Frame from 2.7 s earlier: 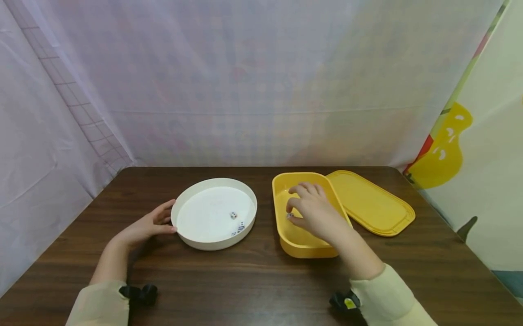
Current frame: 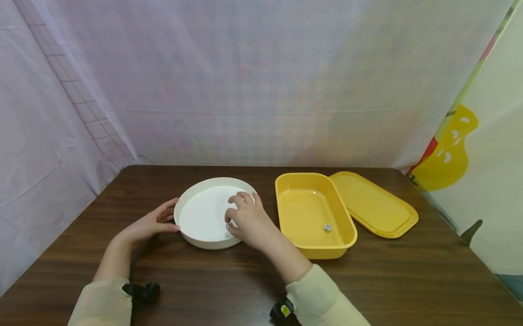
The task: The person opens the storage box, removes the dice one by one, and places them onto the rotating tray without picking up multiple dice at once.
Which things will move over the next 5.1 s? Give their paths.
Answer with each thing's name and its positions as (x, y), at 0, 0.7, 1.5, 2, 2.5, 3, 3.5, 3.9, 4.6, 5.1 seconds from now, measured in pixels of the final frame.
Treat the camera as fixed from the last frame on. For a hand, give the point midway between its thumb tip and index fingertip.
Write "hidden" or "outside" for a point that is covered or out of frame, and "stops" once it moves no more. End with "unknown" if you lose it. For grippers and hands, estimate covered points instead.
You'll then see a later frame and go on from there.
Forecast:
right hand: (237, 223) (237, 223) (243, 223) (251, 222) (264, 221) (276, 221) (288, 220) (297, 220) (316, 219) (323, 222)

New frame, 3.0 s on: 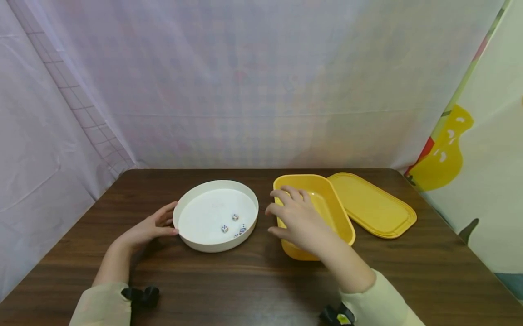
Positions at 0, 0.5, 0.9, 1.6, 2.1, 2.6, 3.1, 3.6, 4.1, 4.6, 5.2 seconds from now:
small white die: (326, 229) (326, 229) (326, 229) (326, 229) (326, 229) (326, 229) (326, 229) (325, 228) (325, 229) (323, 227) (316, 222)
right hand: (275, 223) (287, 222) (296, 221) (314, 220) (322, 223) (325, 225) (328, 224) (330, 226) (331, 229) (328, 226) (323, 222)

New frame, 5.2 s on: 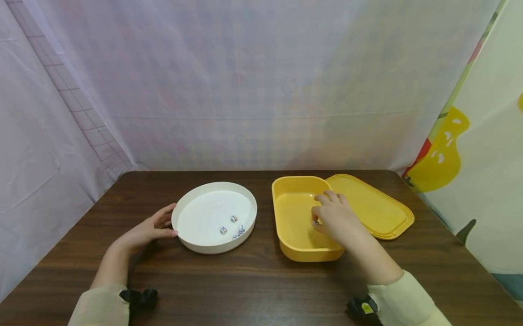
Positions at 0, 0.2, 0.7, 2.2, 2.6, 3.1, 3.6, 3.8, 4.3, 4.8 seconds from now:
small white die: (314, 223) (311, 221) (305, 219) (264, 216) (256, 217) (249, 215) (248, 217) (248, 217) (247, 221) (247, 221)
right hand: (321, 223) (318, 221) (312, 218) (273, 217) (265, 217) (257, 214) stops

